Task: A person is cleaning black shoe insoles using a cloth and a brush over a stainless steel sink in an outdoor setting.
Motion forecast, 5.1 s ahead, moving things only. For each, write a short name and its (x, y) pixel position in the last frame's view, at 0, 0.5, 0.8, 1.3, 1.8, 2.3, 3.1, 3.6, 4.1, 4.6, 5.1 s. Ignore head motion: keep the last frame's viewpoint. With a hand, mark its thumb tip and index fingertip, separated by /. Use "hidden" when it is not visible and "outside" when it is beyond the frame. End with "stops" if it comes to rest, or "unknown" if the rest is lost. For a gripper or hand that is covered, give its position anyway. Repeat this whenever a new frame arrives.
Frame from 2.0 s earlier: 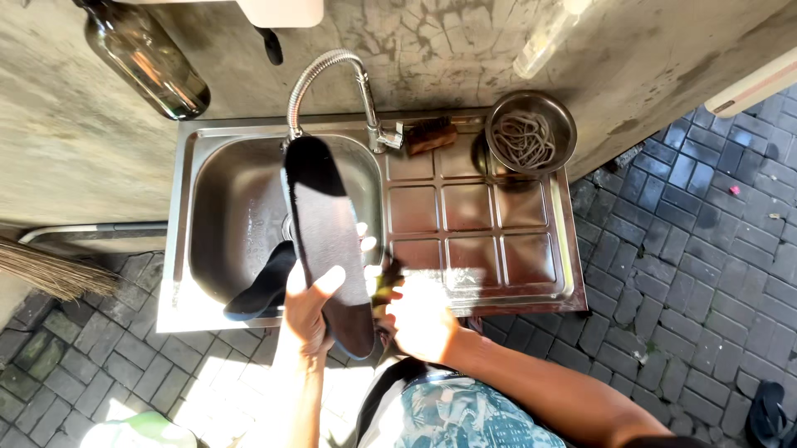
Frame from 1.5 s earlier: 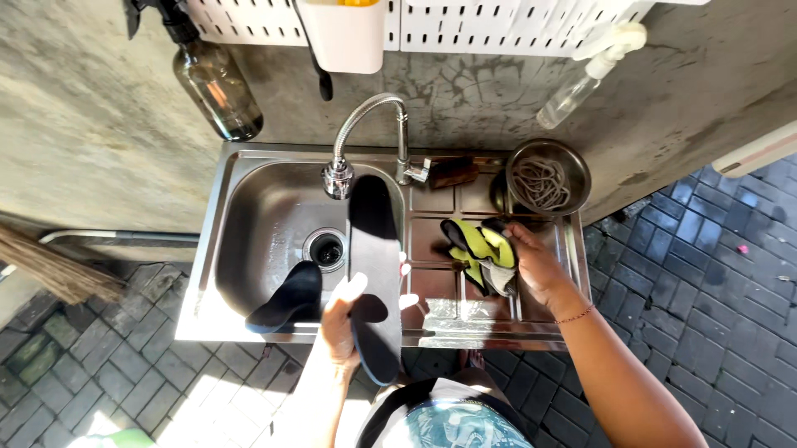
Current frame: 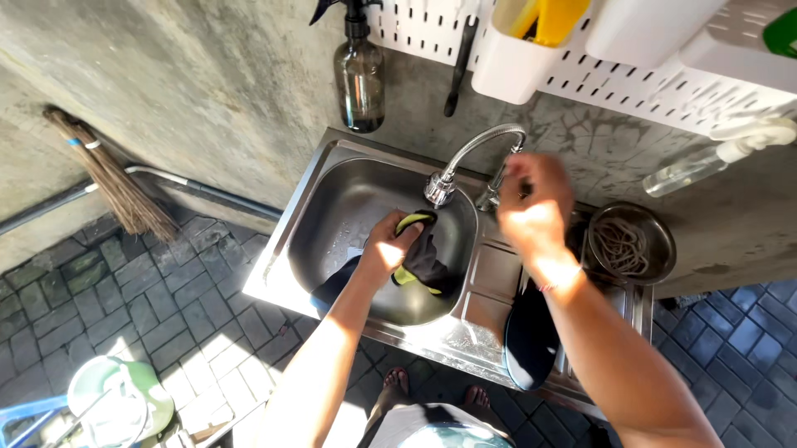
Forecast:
gray and yellow cloth: (421, 253) (423, 255) (427, 251) (421, 251) (421, 221) (414, 225) (413, 225) (411, 219) (410, 212) (437, 234) (427, 236)
left hand: (420, 224)/(419, 223) (438, 205)/(434, 201) (447, 204)/(447, 201) (418, 212)/(417, 209) (397, 205)/(416, 203) (391, 203)/(405, 205) (392, 215)/(397, 221) (403, 211)/(415, 219) (402, 208)/(403, 215) (424, 207)/(416, 199) (434, 235)/(426, 212)
right hand: (514, 172)/(508, 166) (516, 194)/(510, 188) (503, 206)/(499, 200) (417, 213)/(415, 205) (437, 207)/(433, 209) (414, 213)/(414, 218) (409, 227)/(412, 210) (409, 209)/(418, 227) (409, 220)/(399, 207) (476, 215)/(475, 210) (446, 243)/(452, 205)

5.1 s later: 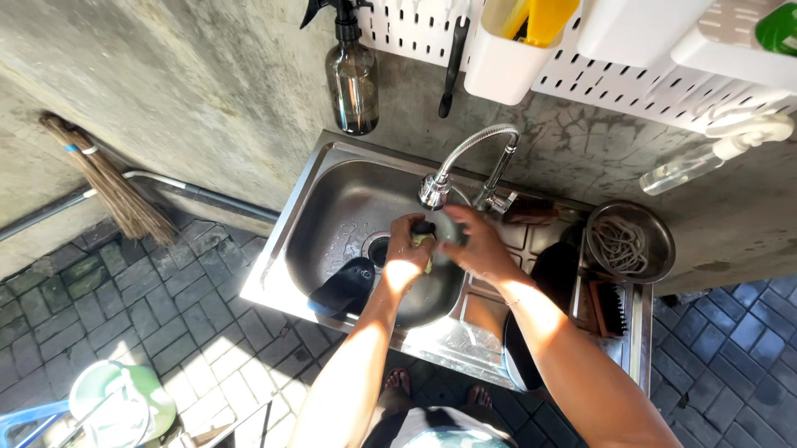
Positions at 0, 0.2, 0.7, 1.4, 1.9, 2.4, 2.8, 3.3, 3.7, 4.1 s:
gray and yellow cloth: (423, 241) (427, 254) (420, 255) (456, 242) (463, 215) (433, 273) (442, 259) (423, 243) (426, 242) (427, 236)
left hand: (430, 240)/(422, 217) (416, 245)/(418, 219) (422, 261)/(405, 226) (462, 251)/(446, 232) (454, 273)/(444, 273) (448, 259)/(453, 257) (455, 266)/(460, 275) (414, 251)/(411, 240) (416, 250)/(416, 225) (428, 242)/(422, 255)
right hand: (442, 249)/(447, 210) (413, 271)/(427, 205) (421, 266)/(423, 238) (452, 248)/(440, 227) (496, 180)/(499, 161) (467, 287)/(452, 281) (457, 279)/(437, 229) (426, 250)/(431, 251) (423, 259)/(433, 260) (456, 249)/(443, 214)

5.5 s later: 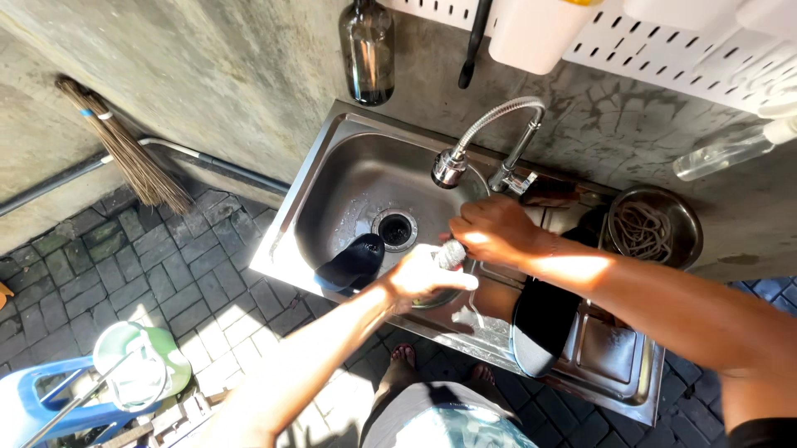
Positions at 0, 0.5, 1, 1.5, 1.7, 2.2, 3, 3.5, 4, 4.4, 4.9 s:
gray and yellow cloth: (451, 254) (446, 229) (446, 229) (423, 238) (411, 233) (466, 264) (459, 290) (687, 345) (636, 366) (573, 295) (575, 299)
left hand: (475, 288)/(461, 280) (431, 221)/(432, 218) (434, 209)/(435, 211) (413, 258)/(411, 235) (417, 265)/(401, 238) (437, 270)/(436, 258) (498, 220)/(521, 206) (558, 220)/(574, 195) (530, 408)/(547, 379) (518, 382)/(530, 377) (518, 384)/(537, 366)
right hand: (451, 233)/(463, 229) (434, 248)/(447, 255) (428, 246)/(451, 252) (444, 247)/(446, 209) (454, 247)/(452, 229) (493, 248)/(493, 245) (484, 274)/(486, 249) (757, 385)/(667, 335) (637, 375)/(620, 321) (533, 310)/(558, 303) (524, 320)/(550, 306)

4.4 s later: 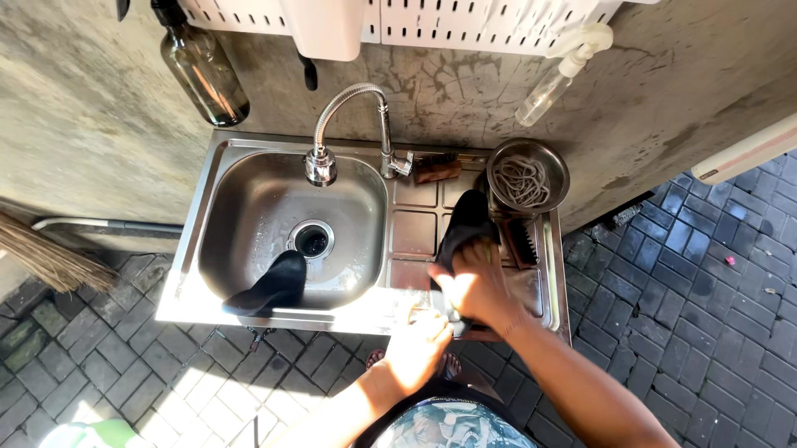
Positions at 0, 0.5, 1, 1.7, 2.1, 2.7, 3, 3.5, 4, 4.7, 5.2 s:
black insole with blue underside: (461, 255) (463, 253) (462, 257) (460, 258) (462, 257) (459, 264) (461, 259) (459, 264) (461, 262) (466, 240) (469, 272)
gray and yellow cloth: (464, 249) (469, 253) (472, 272) (472, 265) (475, 265) (469, 233) (469, 261) (466, 240) (469, 292) (516, 236) (509, 233)
left hand: (436, 343)/(445, 335) (441, 345)/(452, 323) (446, 340)/(451, 326) (438, 328)/(439, 314) (450, 250)/(447, 243) (440, 243)/(439, 245) (437, 241)/(439, 249) (438, 244)/(440, 244) (436, 245)/(438, 247) (454, 238)/(445, 241) (455, 257)/(454, 256)
right hand: (433, 272)/(457, 261) (429, 284)/(452, 266) (445, 315)/(450, 315) (436, 306)/(443, 291) (440, 306)/(444, 290) (451, 241)/(464, 242) (446, 294)/(455, 288) (462, 251)/(465, 245) (442, 322)/(443, 325) (517, 237)/(527, 212) (493, 210)/(512, 209)

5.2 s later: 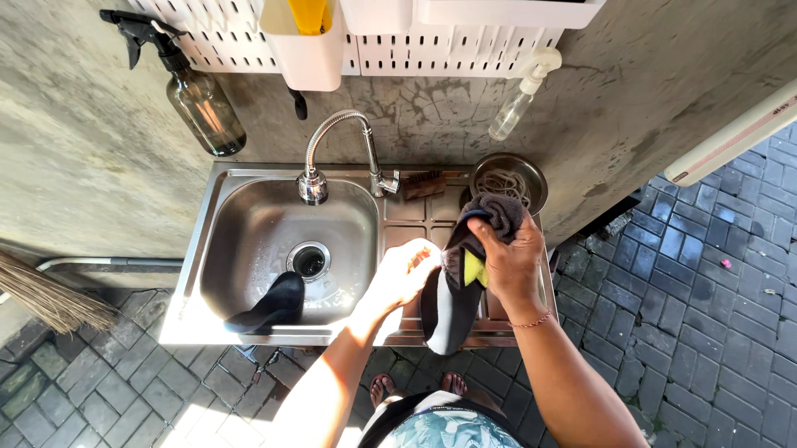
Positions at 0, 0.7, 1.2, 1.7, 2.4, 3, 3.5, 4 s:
black insole with blue underside: (455, 276) (444, 286) (438, 260) (391, 224) (367, 220) (407, 221) (404, 198) (419, 209)
gray and yellow cloth: (483, 233) (443, 242) (453, 231) (429, 255) (436, 280) (457, 274) (435, 246) (474, 277)
left hand: (439, 261)/(439, 261) (442, 245)/(432, 211) (418, 231)/(424, 227) (391, 198)/(401, 187) (323, 195)/(357, 191) (407, 204)/(416, 199) (399, 198)/(415, 185) (414, 202)/(407, 198)
right hand: (467, 213)/(484, 211) (430, 233)/(436, 233) (446, 216)/(442, 207) (421, 270)/(415, 256) (436, 267)/(422, 246) (447, 261)/(451, 264) (415, 276)/(424, 241) (448, 274)/(458, 243)

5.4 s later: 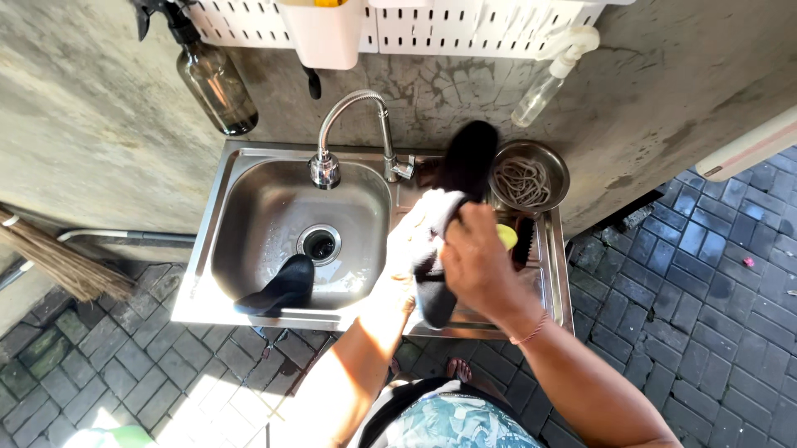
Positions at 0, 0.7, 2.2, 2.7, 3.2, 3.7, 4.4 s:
black insole with blue underside: (453, 218) (430, 279) (432, 233) (449, 204) (438, 217) (429, 191) (436, 190)
gray and yellow cloth: (448, 230) (498, 209) (438, 289) (485, 279) (584, 243) (461, 236) (473, 252)
left hand: (448, 223)/(451, 196) (431, 258)/(438, 247) (405, 215)/(433, 222) (445, 199)/(428, 171) (458, 231)/(445, 203) (400, 191)/(428, 174) (400, 178)/(428, 149)
right hand: (443, 247)/(447, 245) (473, 197)/(477, 174) (446, 304)/(434, 297) (453, 301)/(467, 255) (595, 237)/(595, 196) (447, 261)/(454, 252) (466, 272)/(460, 267)

